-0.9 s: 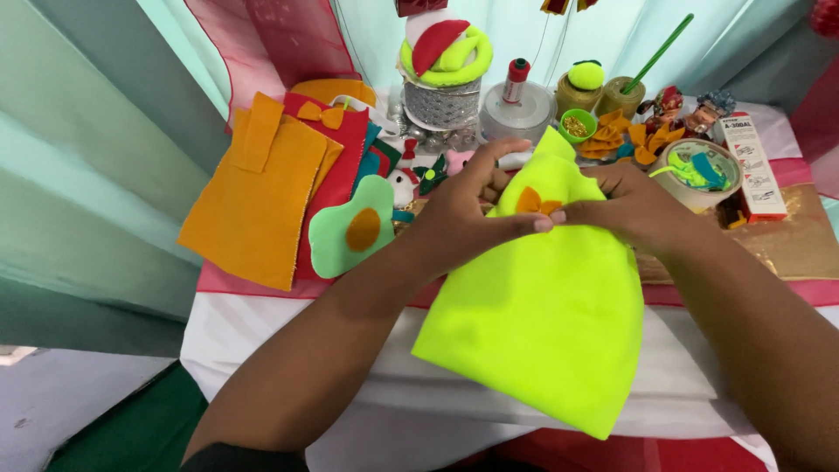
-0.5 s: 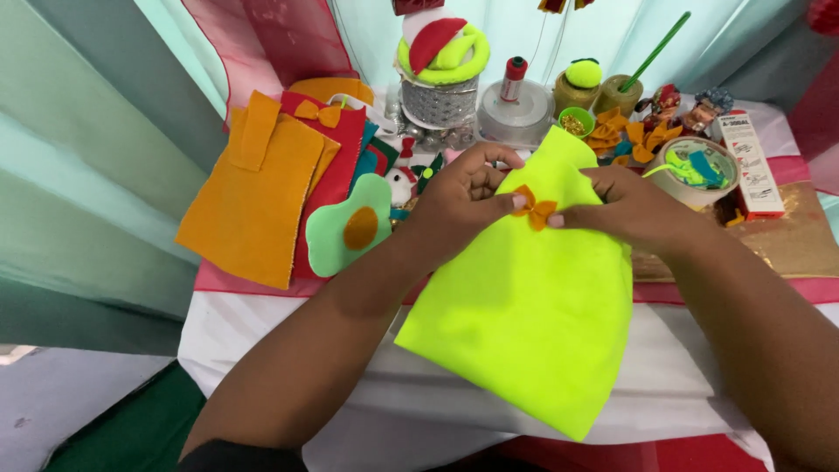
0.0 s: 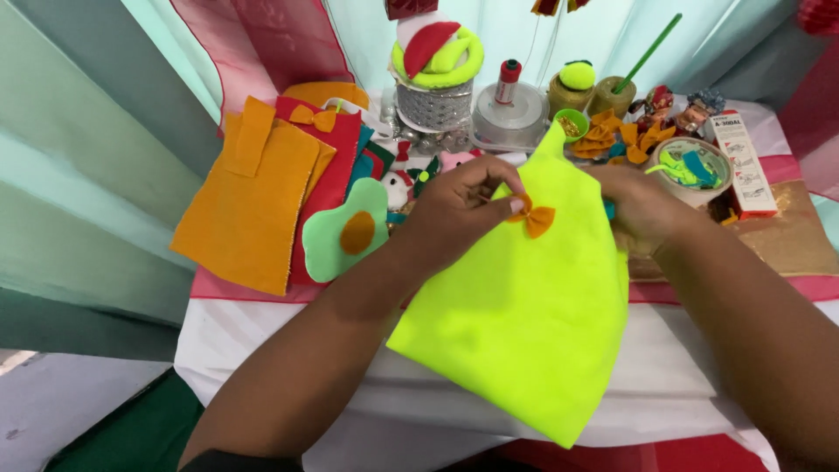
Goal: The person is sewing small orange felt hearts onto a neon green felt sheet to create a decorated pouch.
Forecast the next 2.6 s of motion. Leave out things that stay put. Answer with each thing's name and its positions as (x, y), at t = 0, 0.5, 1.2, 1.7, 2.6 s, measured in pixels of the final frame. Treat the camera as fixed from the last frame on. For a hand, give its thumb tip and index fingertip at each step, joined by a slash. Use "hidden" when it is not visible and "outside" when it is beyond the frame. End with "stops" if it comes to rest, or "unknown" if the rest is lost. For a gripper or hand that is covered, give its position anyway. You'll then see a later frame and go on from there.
small orange felt bow: (531, 215) (536, 228) stops
left hand: (516, 203)/(519, 187) (525, 211)/(531, 202) (525, 221)/(540, 204) stops
right hand: (580, 179)/(549, 193) (560, 219)/(545, 229) stops

